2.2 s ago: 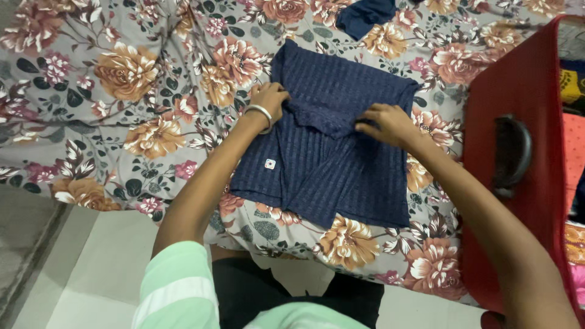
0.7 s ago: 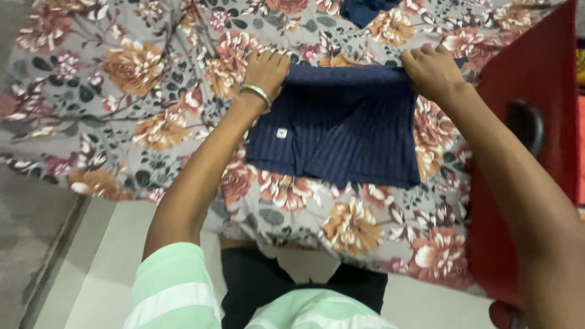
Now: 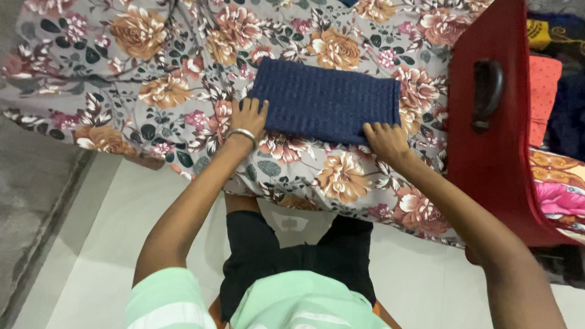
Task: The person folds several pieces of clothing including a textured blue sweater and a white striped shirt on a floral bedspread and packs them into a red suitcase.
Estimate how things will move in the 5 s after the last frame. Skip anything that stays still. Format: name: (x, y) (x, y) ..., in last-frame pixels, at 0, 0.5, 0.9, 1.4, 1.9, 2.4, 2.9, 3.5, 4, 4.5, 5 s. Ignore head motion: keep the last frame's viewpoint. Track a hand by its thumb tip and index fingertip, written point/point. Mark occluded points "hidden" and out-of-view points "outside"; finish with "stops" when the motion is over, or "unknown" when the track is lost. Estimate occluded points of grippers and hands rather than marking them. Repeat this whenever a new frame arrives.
navy ribbed sweater: (325, 102) (330, 107) (330, 111) (342, 109) (361, 105) (370, 114) (374, 123) (364, 126) (355, 133) (357, 139) (377, 140)
left hand: (262, 128)/(264, 102) (282, 107)/(240, 83) (278, 110)/(271, 99) (306, 90)/(287, 73) (384, 129)/(373, 94) (422, 139)/(421, 98) (373, 131)/(367, 103) (356, 124)/(330, 97) (338, 124)/(335, 118) (335, 137)/(334, 127) (359, 141)/(354, 120)
right hand: (371, 141)/(369, 129) (355, 128)/(367, 104) (356, 128)/(368, 106) (333, 122)/(341, 101) (387, 81)/(382, 84) (414, 99)/(416, 88) (376, 124)/(387, 103) (368, 125)/(399, 110) (367, 136)/(378, 132) (370, 141)/(378, 132) (394, 143)/(403, 122)

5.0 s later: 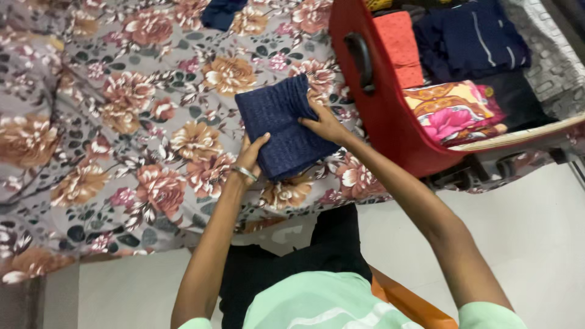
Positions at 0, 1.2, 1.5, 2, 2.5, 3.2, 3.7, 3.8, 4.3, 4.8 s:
navy ribbed sweater: (287, 126) (397, 28) (390, 9) outside outside outside outside outside outside outside
left hand: (268, 136)/(259, 121) (368, 38)/(364, 32) (371, 35)/(355, 7) outside outside outside outside outside (396, 0)/outside outside
right hand: (303, 121)/(301, 100) (416, 31)/(425, 24) outside outside outside outside outside outside outside outside

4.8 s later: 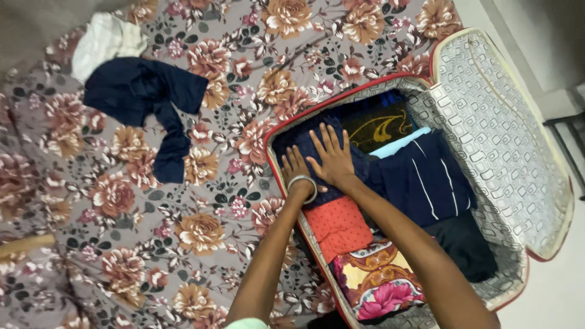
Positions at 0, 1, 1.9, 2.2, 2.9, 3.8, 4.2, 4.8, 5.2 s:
dark blue drawstring pants: (146, 95) (146, 95) (146, 95) (146, 95) (113, 121) (73, 255) outside outside outside
left hand: (327, 189)/(292, 147) (283, 194)/(282, 172) (124, 175)/(118, 164) (117, 115)/(95, 105) (151, 150)/(154, 149) (95, 236)/(99, 225) (68, 237)/(78, 229) (51, 274)/(38, 262) (33, 317)/(1, 294)
right hand: (309, 158)/(313, 130) (281, 177)/(287, 155) (140, 178)/(121, 152) (123, 120)/(128, 92) (156, 131)/(152, 126) (167, 185)/(150, 169) (70, 307)/(62, 258) (84, 239)/(96, 215) (94, 217)/(107, 189)

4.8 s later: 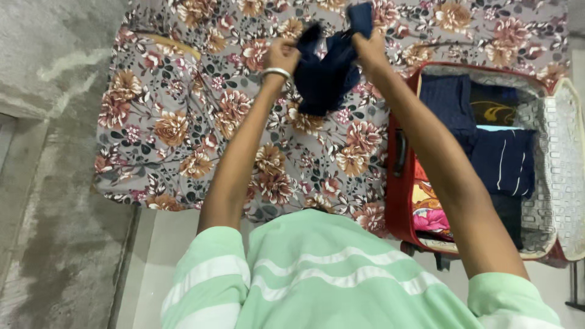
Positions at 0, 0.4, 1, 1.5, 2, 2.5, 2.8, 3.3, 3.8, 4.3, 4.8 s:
dark blue drawstring pants: (326, 69) (332, 63) (329, 124) (331, 142) (346, 9) (332, 9) (332, 66) (323, 114) (322, 131) (315, 132) (318, 123)
left hand: (298, 52)/(295, 41) (287, 62)/(282, 38) (304, 148)/(289, 127) (299, 161)/(299, 149) (288, 5)/(287, 1) (262, 6)/outside (277, 88)/(283, 72) (269, 152)/(272, 137) (267, 185)/(269, 162) (278, 168)/(262, 153) (282, 169)/(276, 160)
right hand: (355, 36)/(360, 32) (375, 26)/(389, 17) (347, 125)/(362, 117) (350, 173)/(361, 173) (386, 10)/outside (389, 19)/outside (377, 95)/(368, 77) (361, 157)/(353, 142) (351, 198)/(350, 173) (313, 98)/(321, 93) (281, 47)/(287, 48)

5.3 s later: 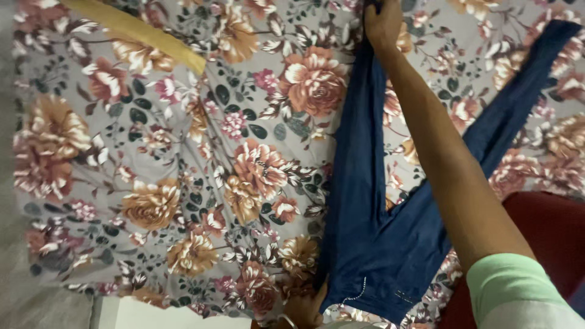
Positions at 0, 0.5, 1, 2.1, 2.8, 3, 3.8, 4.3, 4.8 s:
dark blue drawstring pants: (379, 224) (417, 197) (420, 195) (423, 242) (415, 244) (419, 242) (405, 272) (405, 267) (426, 252)
left hand: (337, 318)/(333, 286) outside/(392, 307) outside/(410, 305) (374, 321)/(381, 293) (355, 314)/(363, 304) (358, 319)/(359, 311) outside (380, 307)/(382, 288) (412, 299)/(426, 281)

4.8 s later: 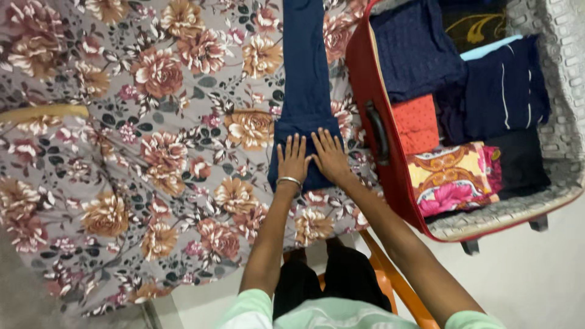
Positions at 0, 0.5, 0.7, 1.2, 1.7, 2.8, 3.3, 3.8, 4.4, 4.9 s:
dark blue drawstring pants: (306, 123) (307, 119) (307, 119) (307, 119) (305, 131) (299, 155) (304, 132) (313, 116) (312, 104) (304, 119)
left hand: (311, 158)/(302, 136) (309, 160)/(295, 137) (308, 160)/(295, 136) (290, 192)/(289, 168) (282, 198)/(280, 193) (268, 174)/(264, 166) (272, 107)/(271, 103) (312, 110)/(305, 85) (296, 115)/(267, 101) (289, 149)/(277, 149)
right hand: (312, 156)/(314, 133) (305, 148)/(311, 124) (304, 146)/(311, 122) (316, 193)/(312, 164) (321, 198)/(317, 191) (325, 179)/(324, 166) (332, 115)/(330, 101) (324, 111)/(319, 86) (326, 130)/(332, 105) (315, 144)/(320, 147)

